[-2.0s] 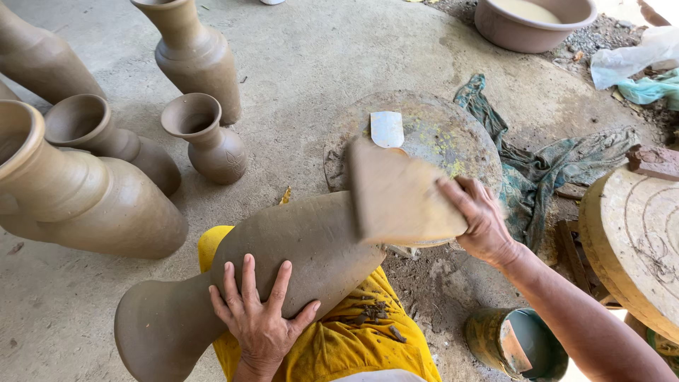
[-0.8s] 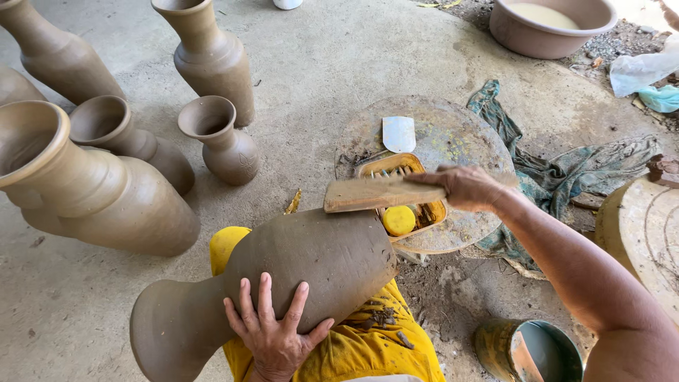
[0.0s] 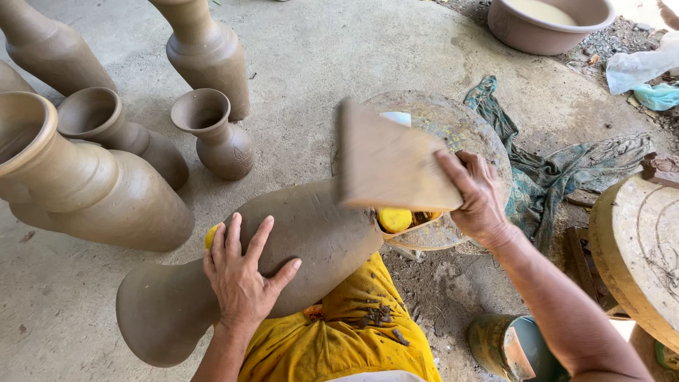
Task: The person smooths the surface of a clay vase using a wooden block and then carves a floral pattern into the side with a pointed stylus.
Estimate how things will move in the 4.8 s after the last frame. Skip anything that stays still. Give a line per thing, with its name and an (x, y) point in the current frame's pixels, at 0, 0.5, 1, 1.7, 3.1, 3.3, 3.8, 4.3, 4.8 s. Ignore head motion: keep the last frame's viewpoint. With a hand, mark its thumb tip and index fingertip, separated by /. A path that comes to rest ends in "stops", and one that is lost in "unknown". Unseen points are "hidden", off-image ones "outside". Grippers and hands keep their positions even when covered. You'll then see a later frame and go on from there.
wet clay vase with flared neck: (260, 260) (265, 256) (260, 258) (261, 256) (268, 257) (274, 253) (273, 256) (270, 260) (265, 253)
wooden paddle: (403, 168) (393, 199) (401, 197) (399, 212) (374, 214) (378, 218) (443, 207) (406, 230) (376, 234)
left hand: (301, 264)/(270, 222) (297, 244)/(268, 205) (291, 238)/(263, 200) (281, 230)/(265, 200) (274, 243)/(250, 207) (278, 249)/(251, 209) (271, 250)/(244, 209) (271, 250)/(246, 212) (260, 243)/(236, 207)
right hand: (438, 194)/(433, 158) (442, 217)/(415, 187) (443, 220)/(429, 195) (430, 226)/(427, 204) (391, 272)/(393, 216) (394, 284)/(394, 226) (416, 276)/(433, 232) (393, 289)/(402, 234) (384, 297)/(388, 239)

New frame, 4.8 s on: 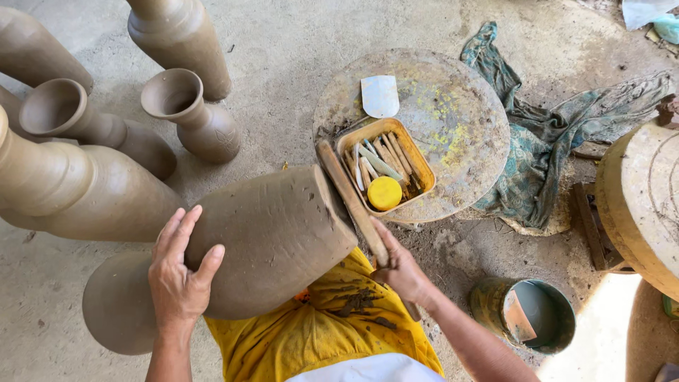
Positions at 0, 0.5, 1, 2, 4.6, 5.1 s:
wet clay vase with flared neck: (233, 255) (228, 241) (233, 248) (262, 287) (292, 139) (314, 129)
wooden paddle: (361, 214) (377, 214) (345, 198) (454, 134) (336, 230) (336, 230)
left hand: (225, 246)/(197, 211) (206, 196)/(196, 179) (216, 209)/(202, 186) (281, 342)/(266, 307) unknown
right hand: (376, 277)/(374, 218) (380, 276)/(381, 218) (381, 265)/(374, 210) (459, 170)/(476, 140) (287, 131)/(312, 56) (325, 118)/(340, 49)

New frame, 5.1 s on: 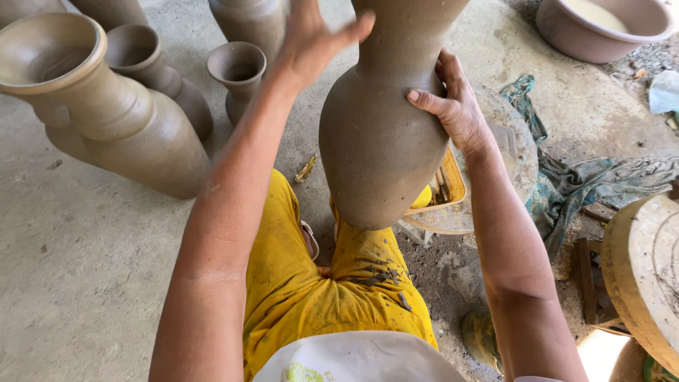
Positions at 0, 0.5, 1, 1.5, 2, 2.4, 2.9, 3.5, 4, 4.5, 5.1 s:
wet clay vase with flared neck: (386, 111) (390, 115) (351, 137) (347, 139) (342, 176) (328, 203) (333, 176) (341, 169) (338, 171) (335, 170) (332, 180)
orange plastic tub of pottery tools: (438, 183) (438, 183) (438, 183) (438, 183) (438, 183) (438, 183) (431, 119) (479, 128) (453, 167) (431, 179) (431, 179)
thin pointed carving stylus: (397, 120) (397, 120) (397, 120) (397, 120) (397, 120) (397, 120) (397, 120) (397, 120) (397, 120) (395, 122) (421, 108)
left hand: (374, 41)/outside (407, 93)/(358, 24) (363, 93)/(313, 49) (315, 114)/(308, 70) (268, 156)/(284, 134) (280, 182)/(279, 163) (386, 272)/(392, 241) (371, 234)/(370, 200) (370, 233)/(369, 199) (367, 226)/(367, 196) (281, 198)/(281, 182)
right hand: (408, 102)/(429, 45) (412, 98)/(435, 48) (372, 100)/(377, 65) (433, 105)/(388, 96) (420, 165)/(389, 159) (392, 187)/(375, 174) (423, 157)/(438, 139) (520, 160)/(517, 155) (486, 185)/(485, 182) (417, 128)/(409, 124) (419, 103)/(413, 100)

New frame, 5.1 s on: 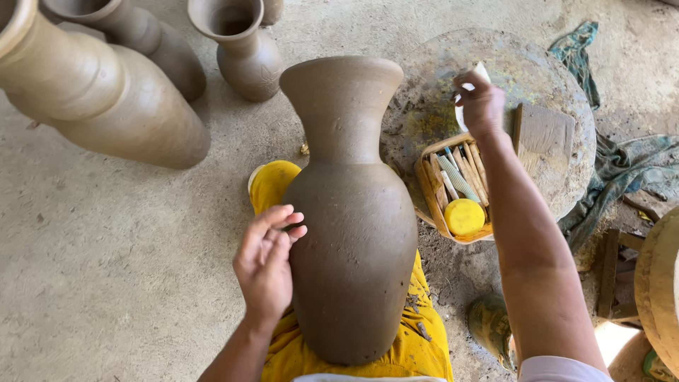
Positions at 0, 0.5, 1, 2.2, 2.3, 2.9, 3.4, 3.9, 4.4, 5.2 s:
wet clay vase with flared neck: (348, 218) (338, 243) (338, 243) (345, 253) (341, 246) (331, 235) (335, 239) (335, 236) (353, 223) (350, 229)
white plastic scraper: (472, 90) (451, 126) stops
thin pointed carving stylus: (463, 98) (394, 312) outside (440, 306) (439, 308) (465, 304) (392, 349) (367, 323) (372, 346) (371, 348)
left hand: (284, 234)/(285, 213) (374, 310)/(366, 280) (368, 332)/(357, 324) (281, 258)/(279, 211) (281, 265)/(276, 215) (341, 323)/(310, 259) (309, 244)/(287, 196) (313, 243)/(295, 197) (313, 151)/(320, 156) (319, 171)/(324, 159)
right hand: (459, 86)/(452, 82) (430, 271)/(426, 267) (395, 369)/(407, 319) (429, 241)/(410, 224) (424, 245)/(412, 223) (445, 229)/(429, 221) (370, 274)/(375, 272) (359, 276)/(365, 273) (365, 283)/(375, 284) (365, 278)/(374, 287)

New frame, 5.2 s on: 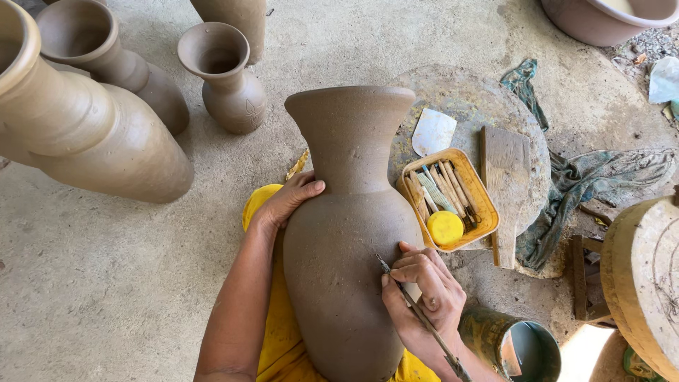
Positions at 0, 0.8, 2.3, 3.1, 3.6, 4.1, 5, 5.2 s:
thin pointed carving stylus: (422, 318) (397, 328) (446, 321) (478, 283) (444, 245) (450, 230) (460, 231) (463, 234)
right hand: (386, 274)/(398, 280) (376, 275)/(383, 284) (392, 290)/(401, 288) (410, 278)/(422, 277) (404, 265)/(399, 253) (386, 267)/(391, 254) (393, 257)/(402, 248) (393, 257)/(403, 248)

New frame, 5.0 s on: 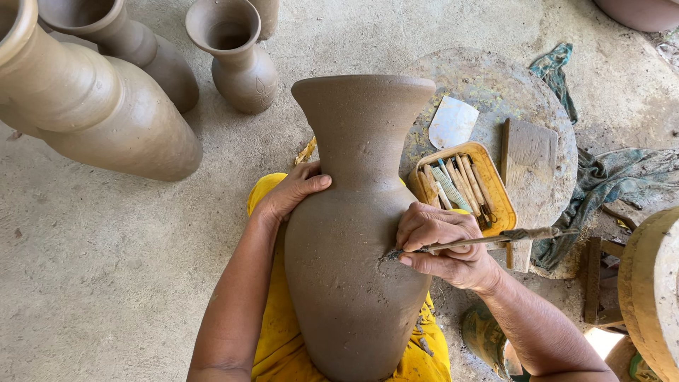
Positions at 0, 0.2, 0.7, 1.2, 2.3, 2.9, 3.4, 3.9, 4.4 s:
thin pointed carving stylus: (477, 241) (480, 245) (487, 267) (468, 290) (437, 337) (441, 343) (448, 335) (467, 308) (478, 277)
right hand: (401, 263)/(411, 255) (401, 263)/(413, 255) (402, 265)/(416, 257) (403, 266)/(417, 268) (398, 280)/(411, 295) (399, 287)/(411, 301) (379, 289)/(399, 292) (393, 293)/(414, 288) (407, 282)/(421, 275)

